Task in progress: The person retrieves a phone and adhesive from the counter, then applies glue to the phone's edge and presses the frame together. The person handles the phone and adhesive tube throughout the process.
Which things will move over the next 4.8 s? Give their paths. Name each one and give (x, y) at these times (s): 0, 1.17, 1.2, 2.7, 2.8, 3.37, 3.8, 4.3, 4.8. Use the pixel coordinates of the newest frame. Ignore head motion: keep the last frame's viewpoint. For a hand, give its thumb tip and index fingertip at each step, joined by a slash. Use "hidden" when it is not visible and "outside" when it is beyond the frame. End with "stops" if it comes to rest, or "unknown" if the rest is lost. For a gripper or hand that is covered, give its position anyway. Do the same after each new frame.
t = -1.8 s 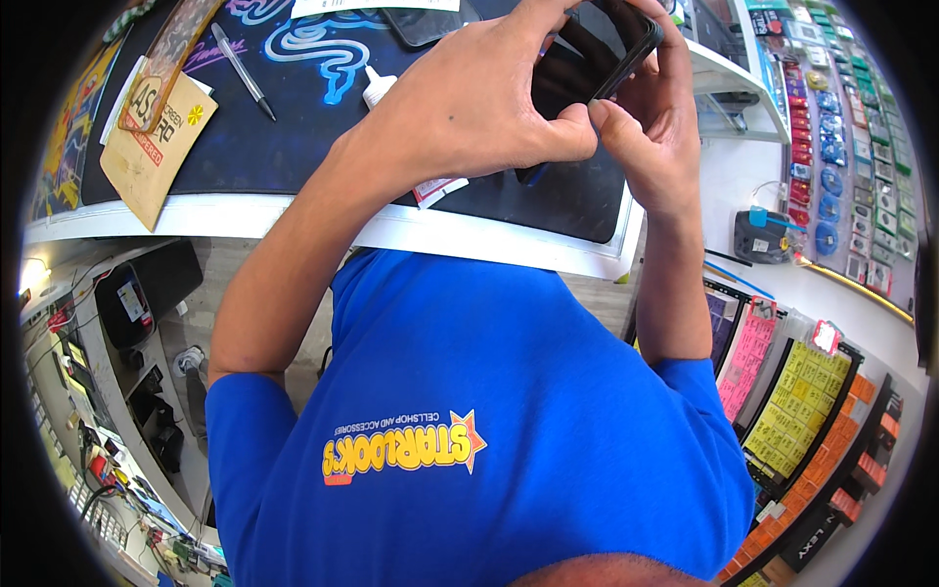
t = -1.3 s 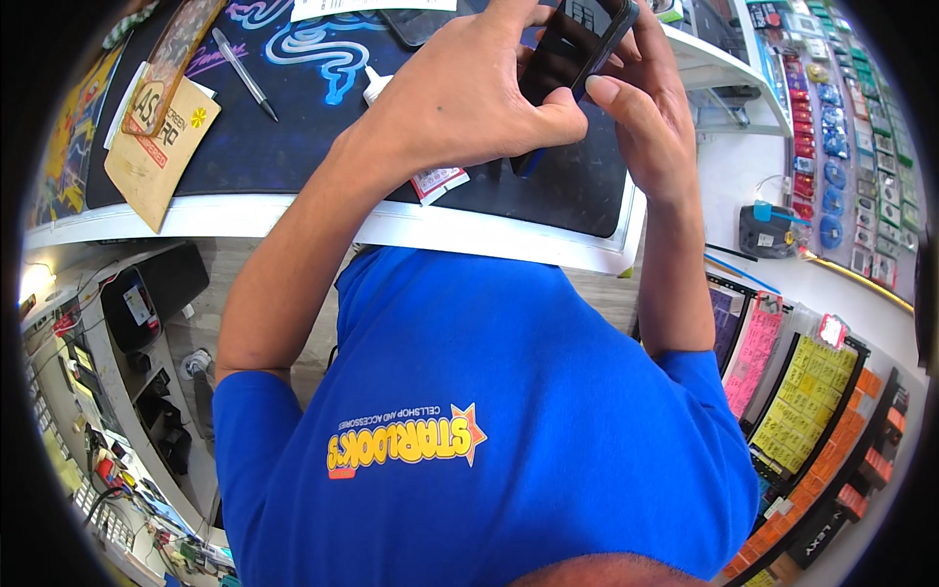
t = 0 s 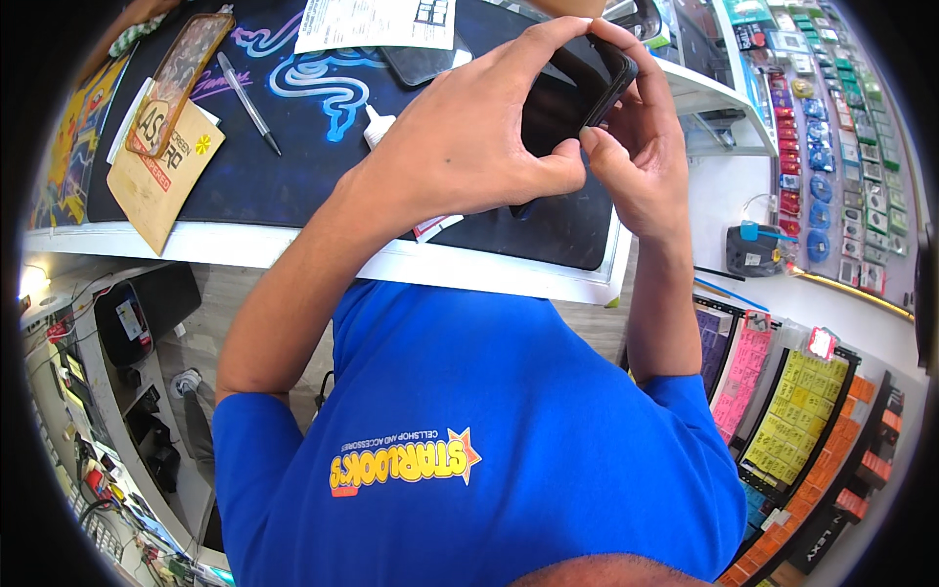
black smartphone with blue edge: (568, 103) (558, 112) (559, 114) (554, 109) (553, 109) (552, 108) (529, 128) (573, 118) (598, 123)
left hand: (568, 150)/(574, 29) (579, 149)/(588, 14) (578, 151)/(588, 15) (569, 126)/(575, 12) (572, 124)/(575, 12) (565, 126)/(581, 14) (591, 98)/(578, 6) (615, 130)/(615, 38) (593, 152)/(623, 57)
right hand: (585, 132)/(603, 30) (584, 120)/(604, 23) (582, 120)/(603, 23) (579, 115)/(594, 18) (580, 116)/(592, 16) (594, 107)/(597, 25) (582, 81)/(582, 28) (638, 90)/(612, 61) (615, 144)/(646, 63)

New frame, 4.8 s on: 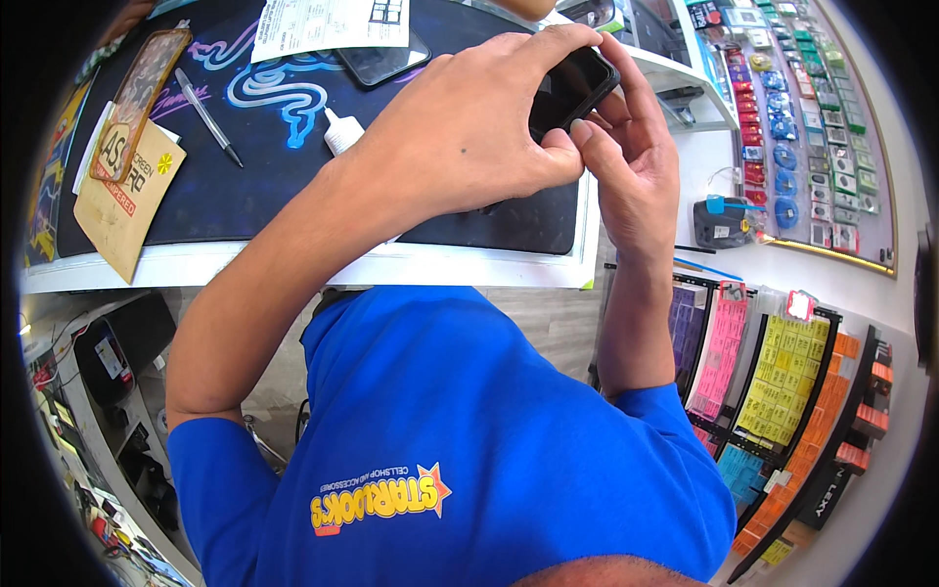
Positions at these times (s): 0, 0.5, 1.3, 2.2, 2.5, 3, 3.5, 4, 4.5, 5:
black smartphone with blue edge: (558, 106) (556, 105) (533, 100) (499, 104) (488, 118) (477, 115) (479, 103) (474, 103) (478, 96) (490, 98)
white glue tube: (370, 173) (370, 173) (370, 173) (370, 173) (370, 173) (370, 173) (378, 185) (454, 229) (645, 182) (595, 86)
left hand: (555, 135)/(579, 40) (569, 133)/(580, 22) (557, 131)/(579, 15) (501, 106)/outside (504, 87)/outside (503, 70)/outside (478, 67)/outside (476, 67)/outside (482, 71)/outside (504, 83)/outside
right hand: (577, 125)/(602, 44) (576, 121)/(601, 41) (564, 104)/(583, 31) (568, 113)/(556, 73) (540, 97)/(537, 56) (441, 250)/(421, 204) (398, 247)/(384, 209) (493, 263)/(493, 232) (689, 161)/(662, 137) (553, 43)/(558, 23)

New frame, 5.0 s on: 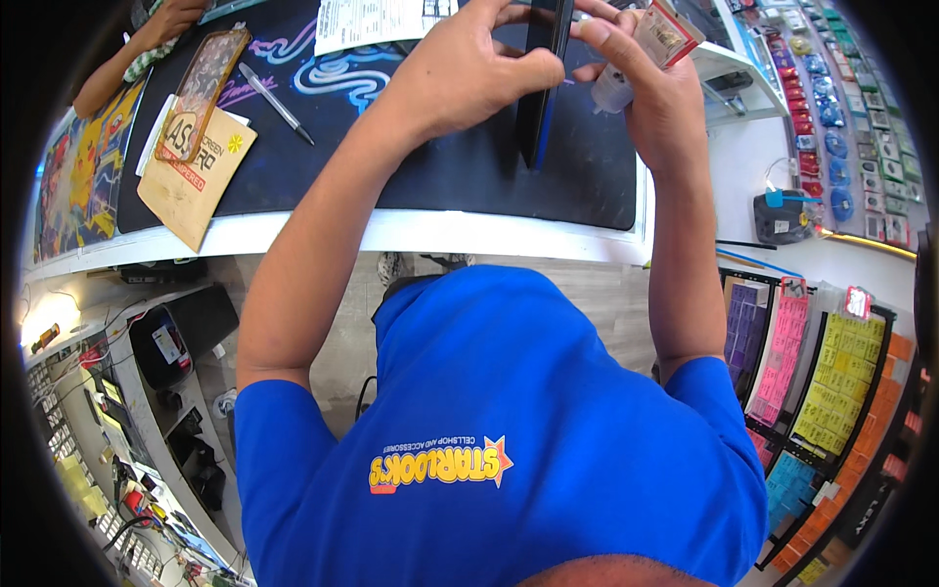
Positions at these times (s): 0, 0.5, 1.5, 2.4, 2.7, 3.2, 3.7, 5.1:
black smartphone with blue edge: (544, 76) (549, 69) (540, 80) (546, 86) (548, 91) (552, 98) (549, 93) (537, 86)
white glue tube: (638, 62) (631, 47) (620, 50) (626, 57) (630, 60) (630, 106) (624, 111) (663, 103)
left hand: (554, 59)/outside (572, 70)/outside (553, 26)/outside (566, 22)/outside (579, 20)/(567, 2) (593, 29)/(579, 1) (580, 32)/outside (549, 54)/outside
right hand: (593, 22)/(596, 6) (573, 36)/(596, 39) (556, 40)/(587, 41) (567, 30)/(569, 11) (580, 37)/(586, 31) (570, 101)/(598, 101) (565, 108)/(592, 99) (689, 39)/(647, 39)

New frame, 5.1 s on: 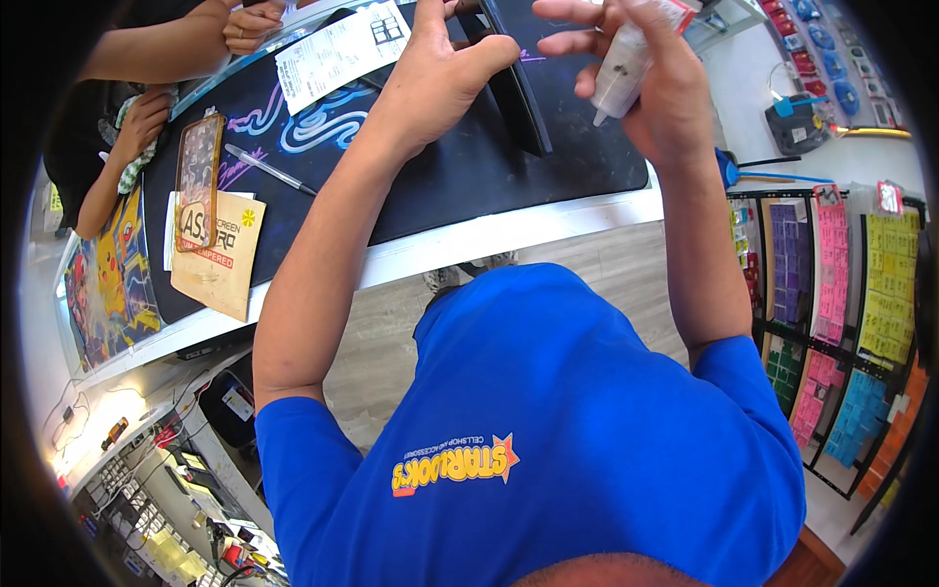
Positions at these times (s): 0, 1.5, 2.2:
white glue tube: (632, 56) (608, 39) (617, 36)
left hand: (506, 43)/outside (513, 24)/(463, 5) (519, 25)/(460, 9)

